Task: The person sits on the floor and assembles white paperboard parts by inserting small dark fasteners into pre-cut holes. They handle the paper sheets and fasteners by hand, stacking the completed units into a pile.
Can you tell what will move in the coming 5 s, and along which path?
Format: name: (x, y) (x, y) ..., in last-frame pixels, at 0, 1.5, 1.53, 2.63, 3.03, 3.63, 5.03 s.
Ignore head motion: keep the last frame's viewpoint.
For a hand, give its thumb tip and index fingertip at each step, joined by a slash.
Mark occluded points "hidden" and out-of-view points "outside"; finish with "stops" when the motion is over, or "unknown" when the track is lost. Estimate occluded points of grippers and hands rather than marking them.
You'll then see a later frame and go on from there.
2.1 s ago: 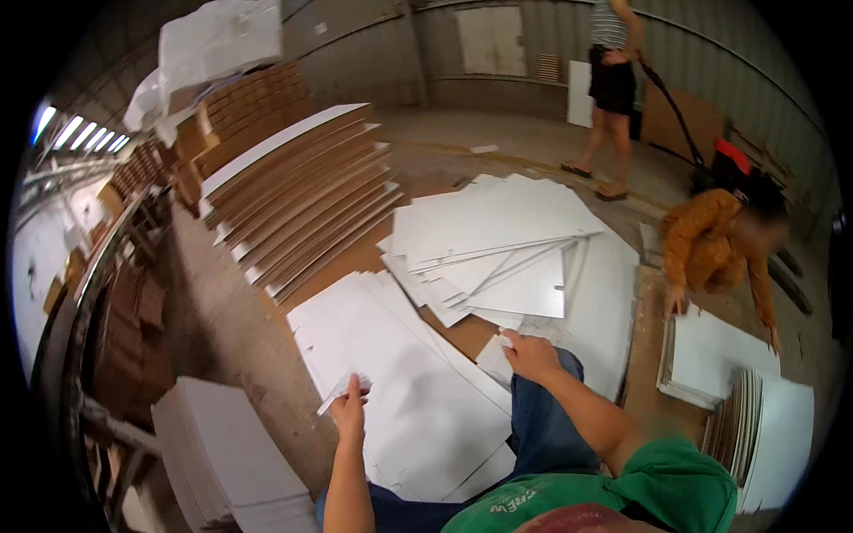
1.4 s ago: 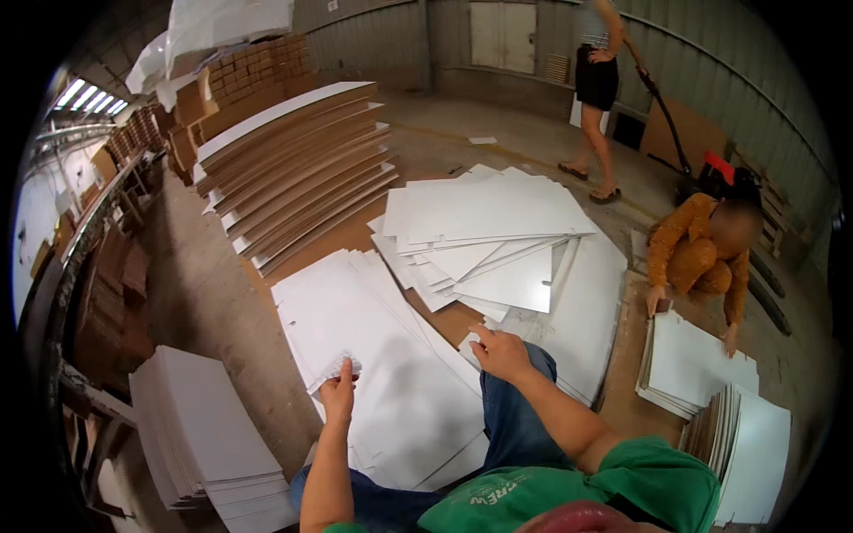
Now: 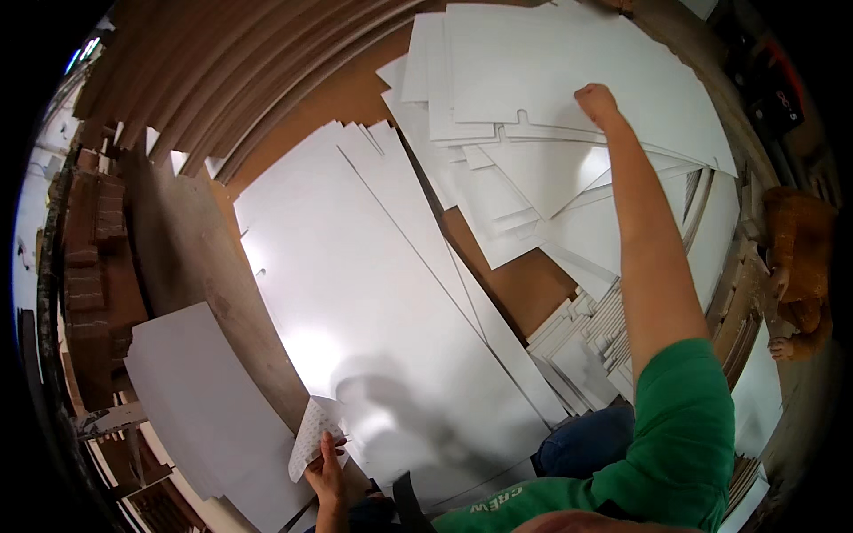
small sticker sheet: (313, 434) (327, 451) (324, 449) (265, 519) outside outside (214, 523)
white notched paperboard sheet: (573, 77) (590, 87) (589, 87) (611, 212) (511, 275) (390, 352) (403, 344)
left hand: (328, 436)/(331, 434) (350, 441)/(354, 435) (348, 440)/(352, 435) (271, 486)/(283, 474) outside/(260, 522) outside/(257, 532) (249, 469)/(267, 472)
right hand: (574, 95)/(580, 103) (581, 158)/(580, 172) (581, 158)/(581, 172) (693, 236)/(684, 242) (567, 284)/(572, 288) (328, 419)/(348, 402) (528, 379)/(550, 365)

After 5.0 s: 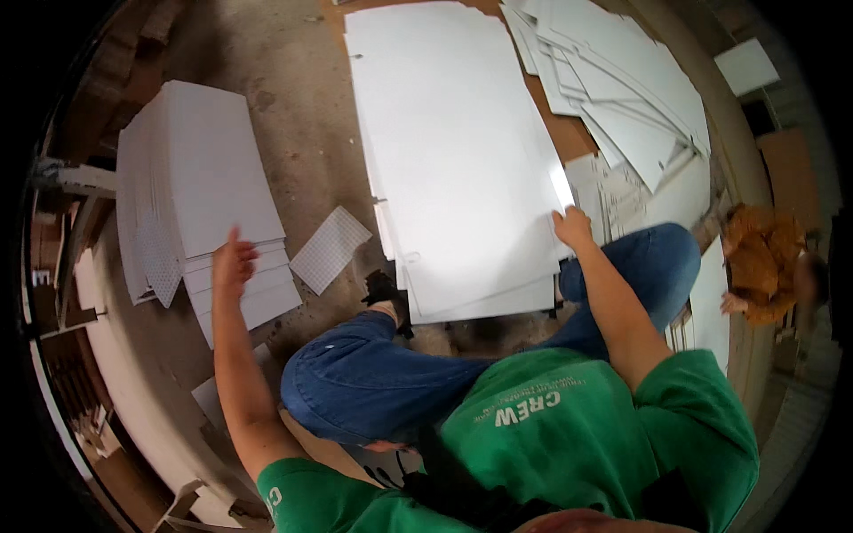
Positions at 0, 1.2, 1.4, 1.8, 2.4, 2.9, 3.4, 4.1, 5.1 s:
white notched paperboard sheet: (453, 157) (422, 154) (427, 151) (421, 150) (440, 157) (467, 162) (508, 163) hidden hidden
stack of white paperboard sheets: (467, 187) (445, 169) (447, 165) (438, 165) (423, 157) (450, 167) (495, 170) (487, 201) (494, 170)
left hand: (236, 230)/(250, 249) (386, 212)/(366, 225) (388, 207)/(367, 223) (372, 186)/(354, 190) (495, 204)/(442, 145) (517, 218)/(482, 156) (529, 213)/(502, 156) (495, 201)/(452, 158) (491, 408)/(463, 360)
right hand: (553, 213)/(568, 213) (517, 199)/(520, 207) (513, 199)/(521, 209) (510, 179)/(510, 198) (459, 211)/(421, 222) (483, 211)/(447, 220) (497, 180)/(491, 182) (508, 73)/(522, 71) (485, 37)/(491, 4)

